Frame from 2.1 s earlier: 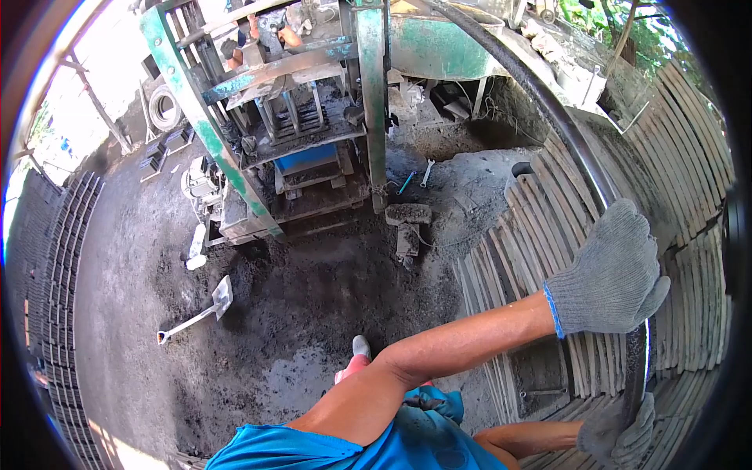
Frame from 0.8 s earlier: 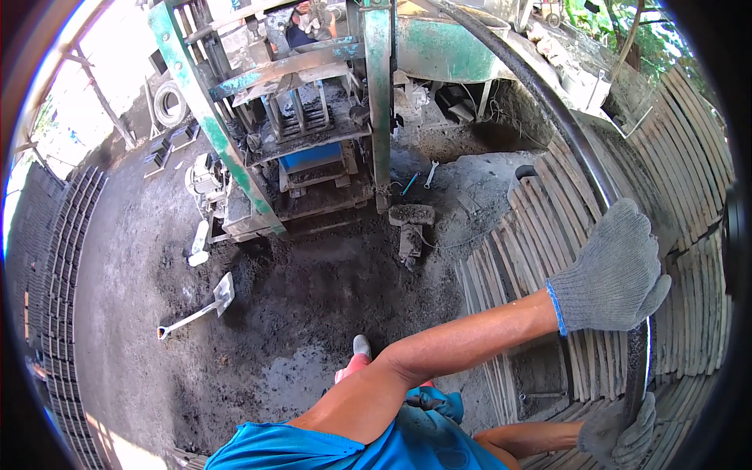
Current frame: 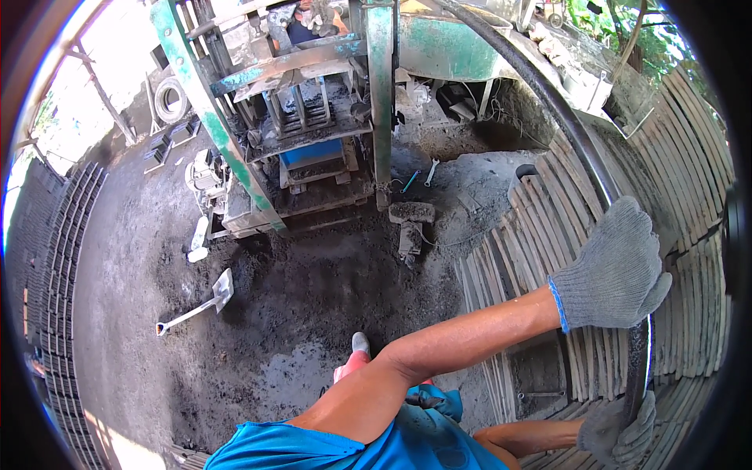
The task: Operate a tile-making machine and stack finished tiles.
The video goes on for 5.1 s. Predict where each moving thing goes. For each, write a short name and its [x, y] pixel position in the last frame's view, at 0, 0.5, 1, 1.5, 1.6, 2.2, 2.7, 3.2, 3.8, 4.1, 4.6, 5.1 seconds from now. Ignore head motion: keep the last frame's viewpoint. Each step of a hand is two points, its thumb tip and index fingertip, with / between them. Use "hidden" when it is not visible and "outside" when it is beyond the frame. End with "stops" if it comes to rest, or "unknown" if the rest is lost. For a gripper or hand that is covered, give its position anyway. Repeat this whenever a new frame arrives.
right hand: [634, 405]/[647, 406] [635, 407]/[644, 414] [639, 401]/[648, 409] [642, 398]/[654, 402] [642, 396]/[654, 400] [641, 387]/[651, 391] [638, 396]/[646, 400] [642, 399]/[648, 401] [634, 412]/[642, 417] [633, 416]/[639, 424] [638, 427]/[642, 438] [639, 439]/[641, 448]

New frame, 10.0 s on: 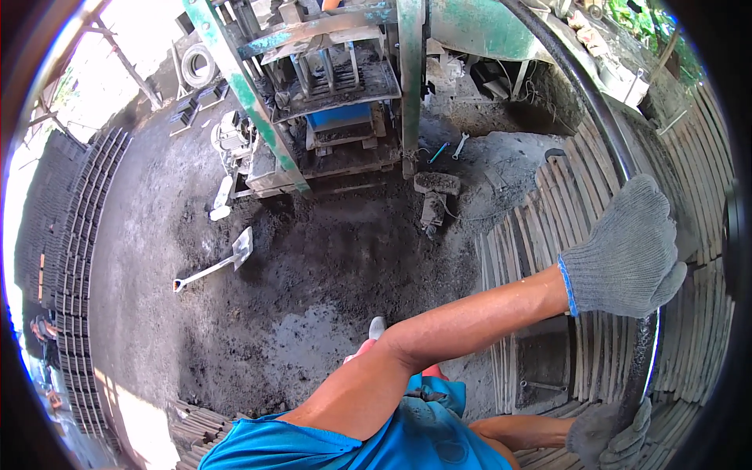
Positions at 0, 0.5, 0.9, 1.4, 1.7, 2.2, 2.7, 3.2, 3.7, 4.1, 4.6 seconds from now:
right hand: [632, 454]/[623, 448] [629, 455]/[619, 449] [627, 458]/[614, 451] [624, 463]/[609, 455] [620, 466]/[607, 457] [615, 465]/[605, 454] [612, 459]/[604, 447] [613, 449]/[608, 436] [613, 434]/[611, 421] [615, 416]/[615, 405] [616, 406]/[620, 394]

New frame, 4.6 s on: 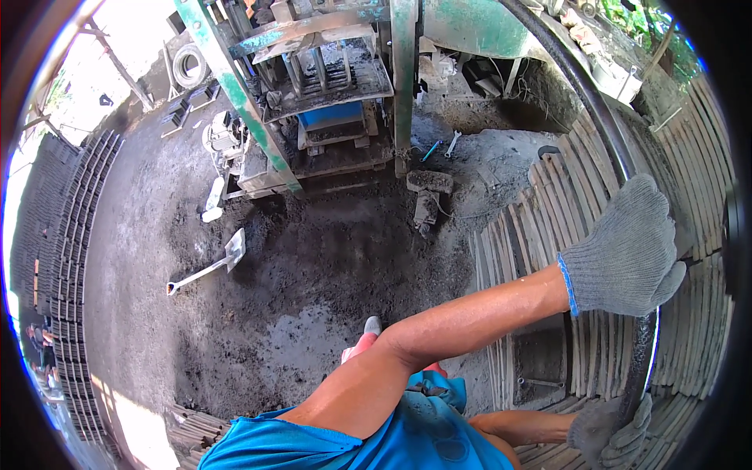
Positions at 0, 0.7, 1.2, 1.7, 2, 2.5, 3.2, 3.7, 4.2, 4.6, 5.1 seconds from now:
long black metal lever: [602, 116] [601, 116] [601, 91] [588, 102] [584, 109] [605, 106] [601, 108] [594, 113] [594, 104] [609, 113] [613, 113]
left hand: [674, 271]/[651, 260] [676, 272]/[654, 257] [687, 284]/[668, 274] [669, 271]/[651, 261] [659, 275]/[639, 266] [686, 273]/[662, 260] [678, 273]/[653, 261] [669, 278]/[643, 265] [674, 276]/[651, 265] [680, 278]/[659, 264] [682, 279]/[665, 264]
right hand: [617, 403]/[621, 392] [621, 388]/[628, 378] [641, 420]/[650, 415] [642, 367]/[643, 371] [606, 407]/[627, 409] [643, 432]/[660, 431] [634, 447]/[647, 441] [622, 453]/[632, 441] outside/[617, 463] outside/[617, 468] outside/[620, 467]

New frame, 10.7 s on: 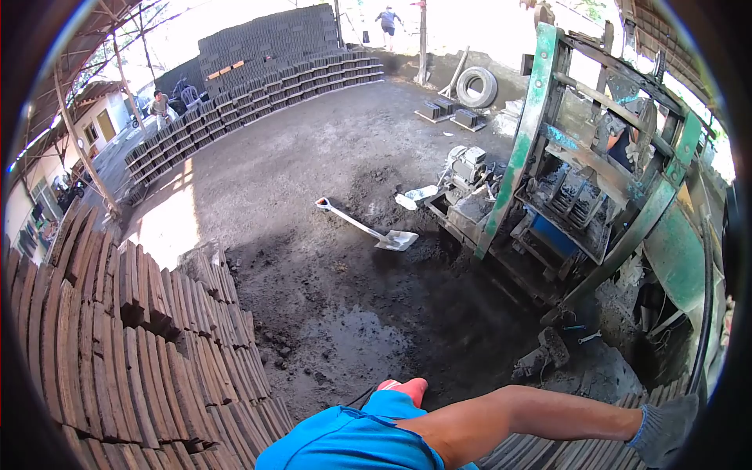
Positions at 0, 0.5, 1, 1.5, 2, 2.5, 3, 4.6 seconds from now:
long black metal lever: [709, 294] [708, 333] [701, 352] [700, 357] [700, 358] [699, 357] [698, 359] hidden

